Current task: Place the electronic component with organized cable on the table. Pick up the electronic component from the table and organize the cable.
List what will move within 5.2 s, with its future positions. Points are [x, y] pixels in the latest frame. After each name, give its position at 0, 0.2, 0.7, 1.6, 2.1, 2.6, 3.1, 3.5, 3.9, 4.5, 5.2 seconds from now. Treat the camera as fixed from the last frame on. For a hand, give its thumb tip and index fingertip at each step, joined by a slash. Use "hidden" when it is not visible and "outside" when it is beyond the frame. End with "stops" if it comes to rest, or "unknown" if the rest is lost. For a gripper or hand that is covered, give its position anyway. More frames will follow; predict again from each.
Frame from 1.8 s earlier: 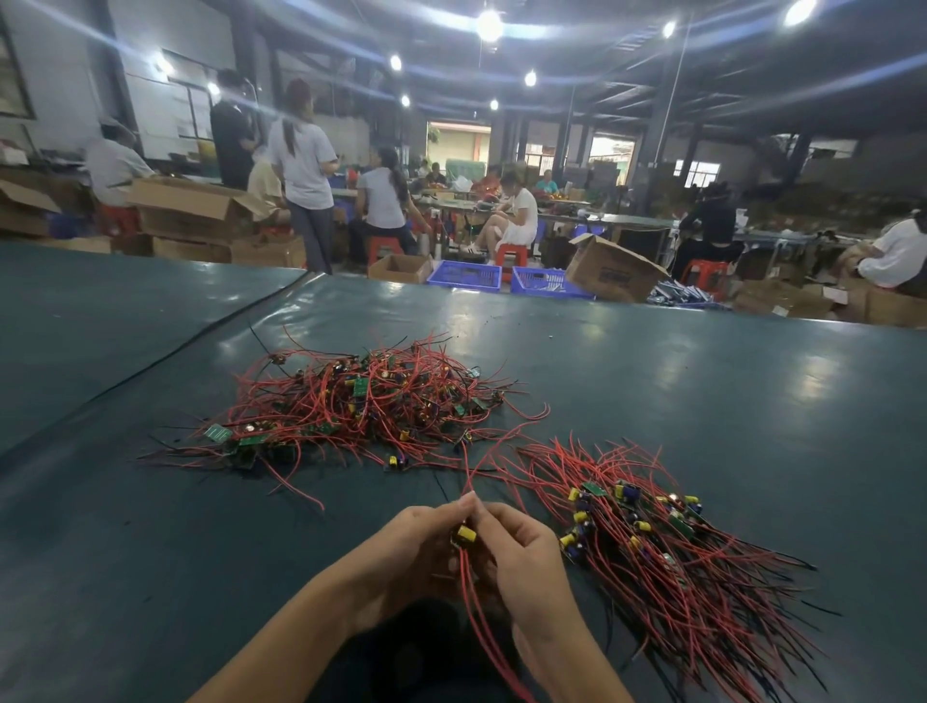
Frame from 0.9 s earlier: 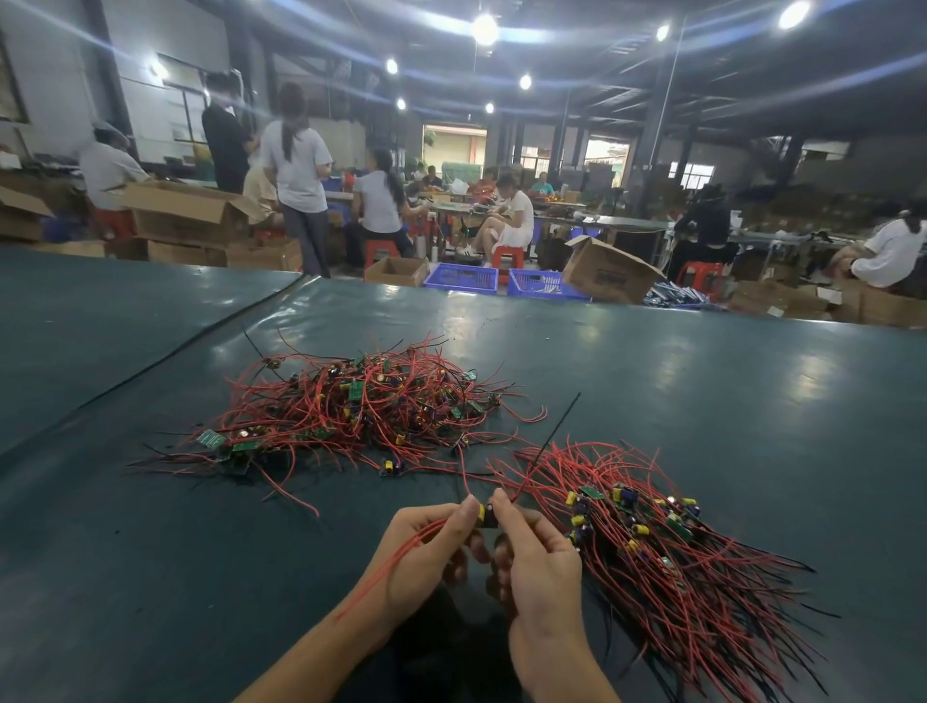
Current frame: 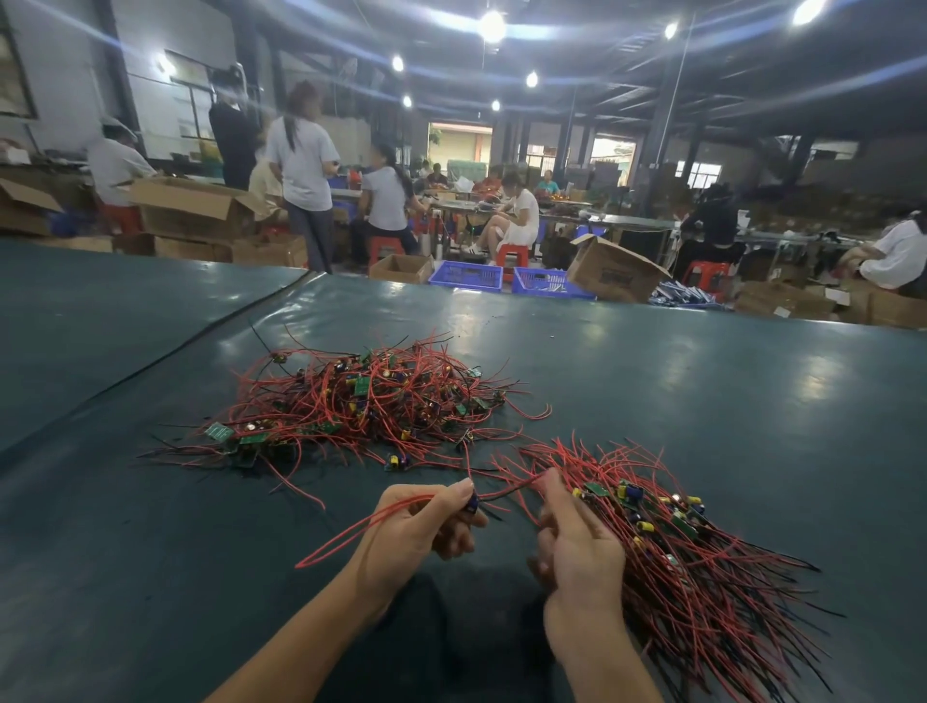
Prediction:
small circuit board with red and black wires: [469, 503] [480, 506] [481, 516] [485, 483] [477, 500] [528, 525] [570, 545] [572, 547] [583, 546] [600, 544] [600, 544]
small circuit board with red and black wires: hidden hidden hidden hidden hidden hidden hidden hidden [254, 444] [340, 474] [462, 516]
left hand: [472, 479]/[487, 524] [482, 481]/[495, 529] [494, 488]/[488, 538] [478, 479]/[500, 524] [464, 476]/[476, 527] [385, 476]/[372, 433] [311, 471]/[280, 433] [277, 475]/[258, 454] [270, 469]/[267, 463] [414, 469]/[418, 456] [460, 508]/[471, 504]
right hand: [539, 474]/[531, 499] [496, 489]/[479, 488] [521, 480]/[492, 497] [490, 486]/[486, 484] [457, 508]/[466, 499] [498, 519]/[497, 488] [477, 529]/[482, 492] [487, 525]/[495, 491] [533, 521]/[544, 497] [480, 526]/[487, 494] [466, 551]/[465, 487]

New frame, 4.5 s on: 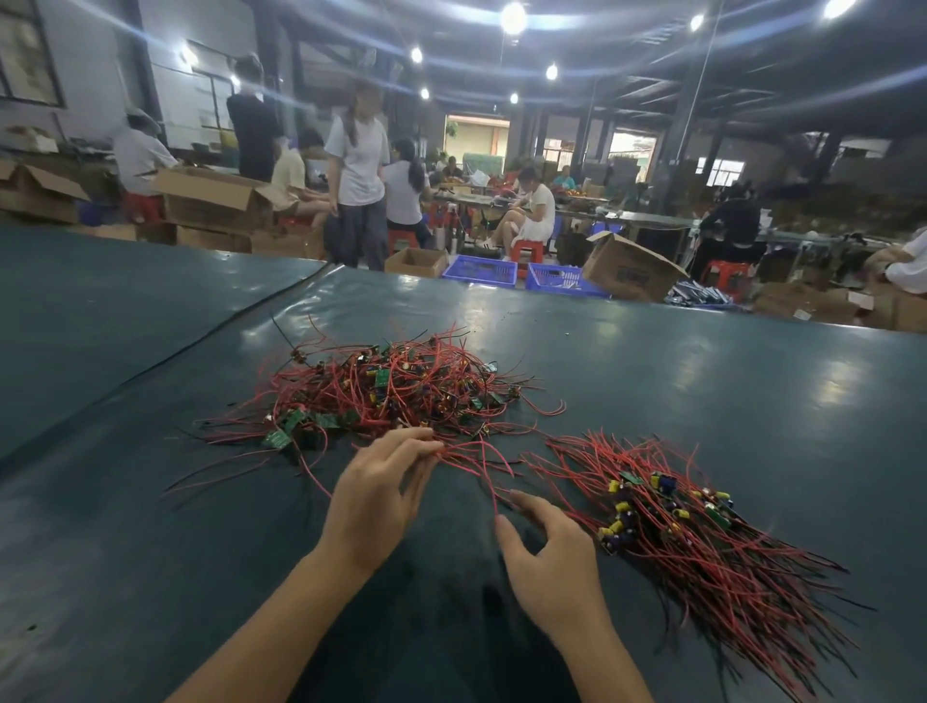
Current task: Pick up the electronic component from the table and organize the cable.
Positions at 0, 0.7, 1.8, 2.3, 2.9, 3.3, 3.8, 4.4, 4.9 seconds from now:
small circuit board with red and black wires: [363, 462] [480, 506] [555, 476] [545, 482] [543, 477] [548, 473] [504, 486] [490, 488] [473, 497]
left hand: [435, 459]/[439, 446] [478, 497]/[489, 494] [452, 459]/[446, 460] [449, 438]/[446, 420] [428, 429]/[458, 438] [403, 429]/[456, 442] [496, 483]/[511, 480] [511, 491]/[505, 488] [504, 490]/[507, 505]
right hand: [496, 516]/[504, 485] [482, 539]/[482, 478] [561, 472]/[543, 472] [548, 479]/[521, 487] [551, 467]/[529, 470] [549, 472]/[542, 460] [510, 484]/[500, 474] [515, 481]/[499, 477] [505, 482]/[490, 487]

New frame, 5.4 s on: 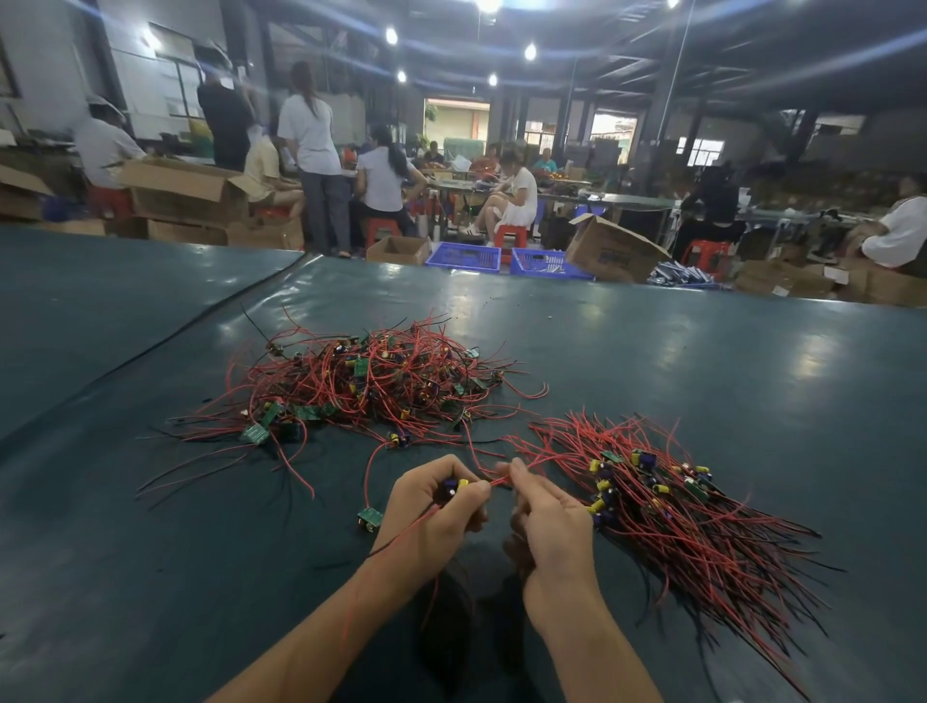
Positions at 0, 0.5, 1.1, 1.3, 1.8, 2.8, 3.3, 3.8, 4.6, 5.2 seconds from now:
small circuit board with red and black wires: [452, 490] [461, 499] [456, 489] [436, 460] [398, 437] [511, 466] [483, 479] [482, 485] [484, 483] [462, 480]
left hand: [488, 484]/[483, 501] [500, 494]/[493, 512] [492, 488]/[483, 507] [473, 463]/[472, 461] [425, 432]/[429, 432] [493, 493]/[495, 468] [487, 464]/[479, 495] [482, 463]/[489, 503] [487, 462]/[484, 508] [457, 438]/[474, 509]
right hand: [506, 463]/[489, 470] [571, 447]/[557, 455] [586, 448]/[571, 453] [578, 440]/[562, 443] [508, 454]/[491, 469] [513, 451]/[502, 473] [485, 464]/[468, 484] [486, 461]/[470, 480] [485, 456]/[459, 487] [502, 448]/[482, 463]

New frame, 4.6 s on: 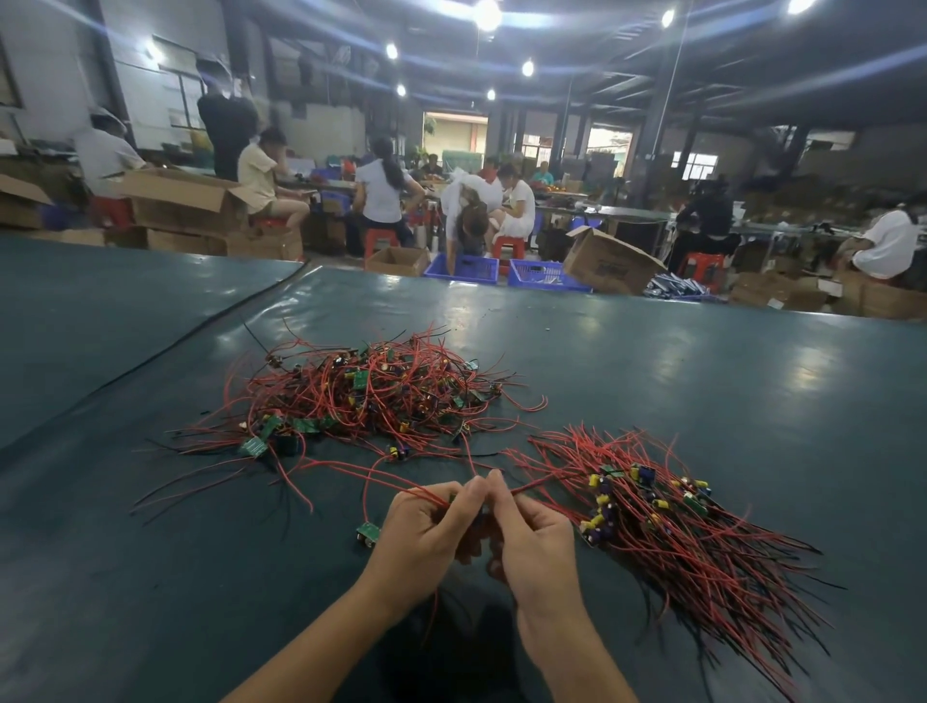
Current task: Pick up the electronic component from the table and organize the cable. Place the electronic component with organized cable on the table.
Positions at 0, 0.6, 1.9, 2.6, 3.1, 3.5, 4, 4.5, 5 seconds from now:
small circuit board with red and black wires: [484, 500] [462, 498] [613, 485] stops
small circuit board with red and black wires: [369, 535] [369, 535] [414, 508] [452, 531] [489, 507] [513, 485] [482, 482] [469, 499] [478, 519]
left hand: [486, 479]/[484, 525] [457, 455]/[473, 526] [428, 454]/[442, 439] [489, 538]/[498, 450] [487, 512]/[489, 510] [447, 482]/[421, 503] [480, 476]/[487, 540] [493, 493]/[490, 530] [497, 511]/[447, 543]
right hand: [485, 473]/[459, 504] [501, 465]/[481, 479] [526, 484]/[509, 483] [502, 479]/[484, 500] [495, 475]/[490, 525] [519, 467]/[496, 472] [487, 481]/[472, 473] [491, 478]/[461, 481] [578, 478]/[554, 473]

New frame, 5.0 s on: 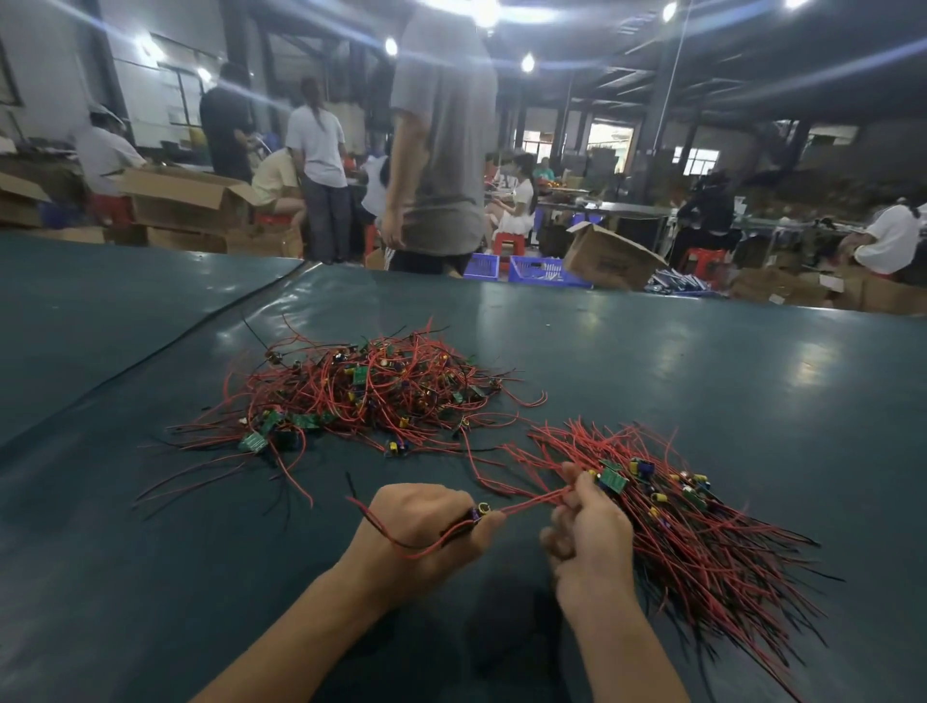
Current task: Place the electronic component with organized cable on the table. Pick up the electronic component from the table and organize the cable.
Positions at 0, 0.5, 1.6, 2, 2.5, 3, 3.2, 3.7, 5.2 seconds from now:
small circuit board with red and black wires: [478, 512] [470, 503] [452, 463] [474, 486] [499, 481] [498, 485] [482, 494] [492, 489] [604, 481]
left hand: [497, 504]/[447, 536] [489, 499]/[480, 515] [460, 461]/[467, 489] [477, 479]/[503, 527] [493, 468]/[502, 504] [501, 477]/[494, 523] [494, 474]/[473, 516] [498, 481]/[487, 524] [329, 466]/[323, 446]
right hand: [578, 472]/[554, 466] [500, 466]/[457, 488] [485, 471]/[445, 520] [496, 468]/[474, 499] [510, 464]/[482, 485] [505, 465]/[480, 476] [569, 455]/[544, 459] [501, 461]/[469, 479] [628, 459]/[597, 475]

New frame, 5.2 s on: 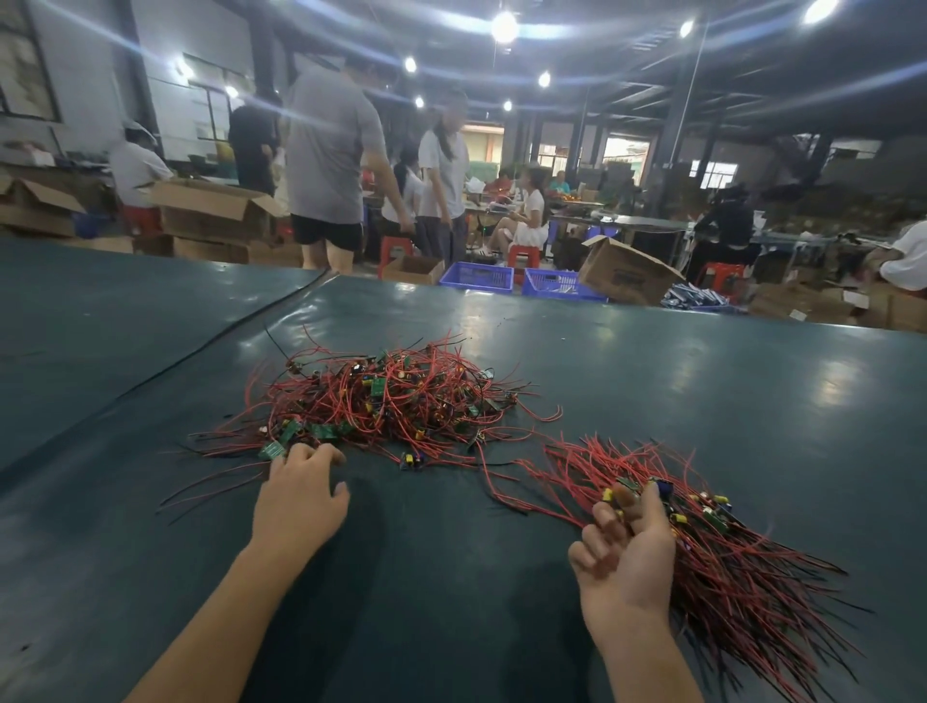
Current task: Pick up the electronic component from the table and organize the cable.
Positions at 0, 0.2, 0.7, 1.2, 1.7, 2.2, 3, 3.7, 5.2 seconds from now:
small circuit board with red and black wires: hidden hidden [358, 469] [479, 491] [469, 488] [472, 477] [497, 489] [500, 505] [448, 452]
left hand: [345, 476]/[340, 456] [338, 482]/[355, 457] [458, 481]/[454, 474] [490, 480]/[506, 495] [462, 468]/[496, 513] [462, 450]/[478, 472] [497, 497]/[500, 476] [513, 484]/[503, 531] [446, 442]/[466, 467]
right hand: [647, 478]/[614, 494] [630, 478]/[604, 491] [553, 480]/[531, 494] [499, 489]/[474, 510] [498, 511]/[488, 503] [549, 475]/[518, 464] [517, 482]/[500, 498] [507, 492]/[491, 506] [613, 469]/[554, 477]

